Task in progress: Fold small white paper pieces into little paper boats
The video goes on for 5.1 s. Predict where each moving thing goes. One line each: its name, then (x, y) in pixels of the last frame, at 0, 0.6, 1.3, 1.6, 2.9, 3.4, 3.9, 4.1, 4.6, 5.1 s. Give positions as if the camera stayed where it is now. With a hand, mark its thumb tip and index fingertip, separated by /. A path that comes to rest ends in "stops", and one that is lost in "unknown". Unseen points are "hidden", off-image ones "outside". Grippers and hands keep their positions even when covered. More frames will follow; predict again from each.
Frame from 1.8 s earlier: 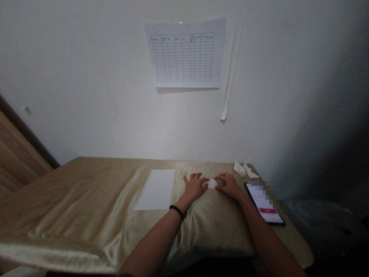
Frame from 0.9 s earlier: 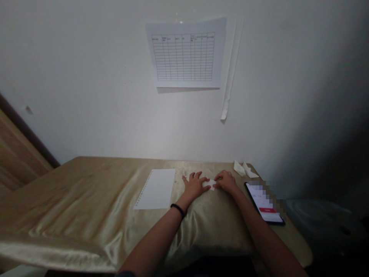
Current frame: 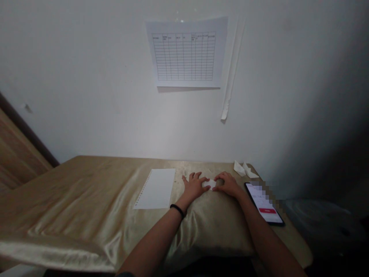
left hand: (210, 188)/(209, 180) (208, 186)/(209, 179) (205, 183)/(207, 180) (206, 184)/(206, 180) (206, 184)/(206, 179) (206, 184)/(206, 179) (206, 184)/(206, 180) (207, 186)/(206, 180) (203, 183)/(206, 175) (208, 187)/(205, 179)
right hand: (214, 189)/(215, 181) (216, 182)/(214, 180) (214, 180)/(213, 180) (212, 179)/(213, 178) (213, 187)/(211, 180) (212, 179)/(212, 178) (213, 187)/(211, 179) (213, 188)/(211, 180) (214, 185)/(214, 183) (213, 185)/(213, 183)

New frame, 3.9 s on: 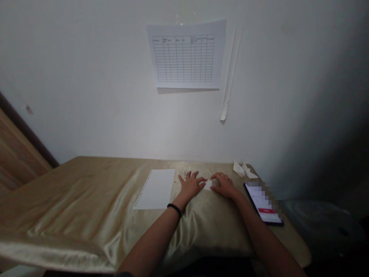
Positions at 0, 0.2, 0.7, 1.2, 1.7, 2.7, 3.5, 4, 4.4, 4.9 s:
right hand: (213, 188)/(211, 180) (213, 189)/(211, 181) (214, 185)/(213, 184) (213, 185)/(213, 184) (211, 180)/(212, 180) (211, 177)/(212, 177) (209, 180)/(208, 182) (209, 183)/(209, 179) (211, 181)/(209, 180) (208, 187)/(208, 179)

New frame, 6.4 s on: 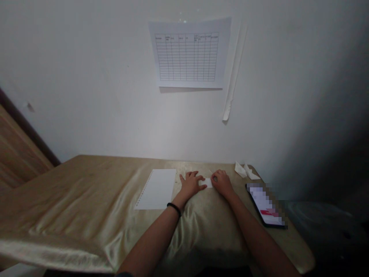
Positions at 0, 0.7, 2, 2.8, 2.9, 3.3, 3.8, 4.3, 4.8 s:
left hand: (206, 187)/(204, 180) (203, 182)/(203, 181) (206, 189)/(204, 180) (207, 186)/(205, 179) (206, 185)/(204, 179) (205, 186)/(203, 179) (205, 186)/(203, 179) (204, 187)/(203, 179) (204, 180)/(204, 179)
right hand: (212, 178)/(212, 179) (211, 185)/(211, 185) (208, 180)/(209, 180) (211, 183)/(210, 180) (212, 182)/(210, 179) (211, 184)/(208, 180) (209, 189)/(208, 179) (212, 186)/(207, 182) (210, 180)/(208, 179)

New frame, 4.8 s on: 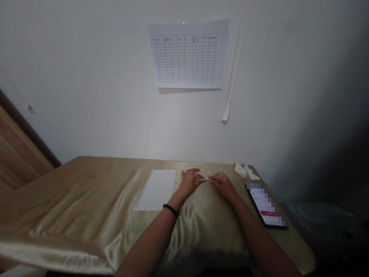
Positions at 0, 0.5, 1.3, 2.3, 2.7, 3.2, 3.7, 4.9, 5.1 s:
right hand: (210, 181)/(208, 179) (209, 180)/(208, 181) (212, 177)/(211, 177) (215, 178)/(212, 175) (214, 179)/(215, 178) (215, 179)/(214, 179) (216, 180)/(215, 181) (211, 183)/(210, 180) (211, 183)/(209, 181)

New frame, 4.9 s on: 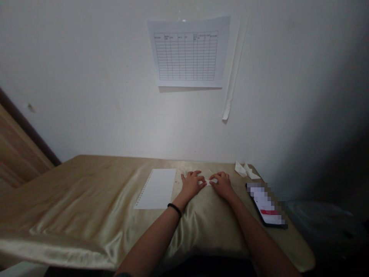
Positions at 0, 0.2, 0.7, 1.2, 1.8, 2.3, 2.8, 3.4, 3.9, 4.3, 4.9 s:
left hand: (206, 184)/(205, 183) (205, 185)/(205, 181) (203, 186)/(204, 182) (206, 189)/(204, 183) (206, 189)/(204, 183) (206, 188)/(204, 183) (205, 188)/(204, 183) (205, 187)/(204, 182) (204, 182)/(202, 178) (202, 181)/(202, 178) (199, 181)/(198, 176)
right hand: (211, 182)/(210, 179) (211, 182)/(209, 180) (212, 181)/(210, 178) (208, 182)/(212, 175) (211, 179)/(211, 175) (215, 176)/(212, 174) (215, 174)/(214, 174) (216, 171)/(216, 171) (207, 181)/(208, 177) stops

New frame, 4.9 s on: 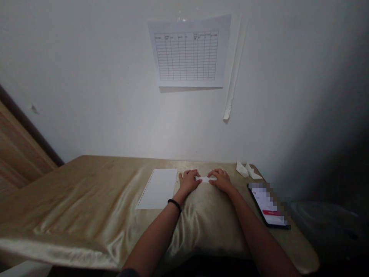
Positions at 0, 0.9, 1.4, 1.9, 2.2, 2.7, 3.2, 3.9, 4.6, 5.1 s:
left hand: (200, 181)/(199, 176) (194, 176)/(197, 173) (206, 184)/(206, 176) (205, 183)/(205, 177) (205, 183)/(205, 177) (206, 183)/(203, 179) (203, 184)/(203, 179) (196, 182)/(199, 179) (191, 179)/(198, 178) (193, 179)/(198, 178)
right hand: (211, 181)/(208, 177) (211, 182)/(210, 177) (210, 182)/(210, 177) (212, 184)/(211, 177) (214, 182)/(212, 178) (208, 183)/(210, 178) (211, 183)/(210, 179) (216, 180)/(211, 178) (219, 179)/(211, 177) (219, 179)/(212, 177)

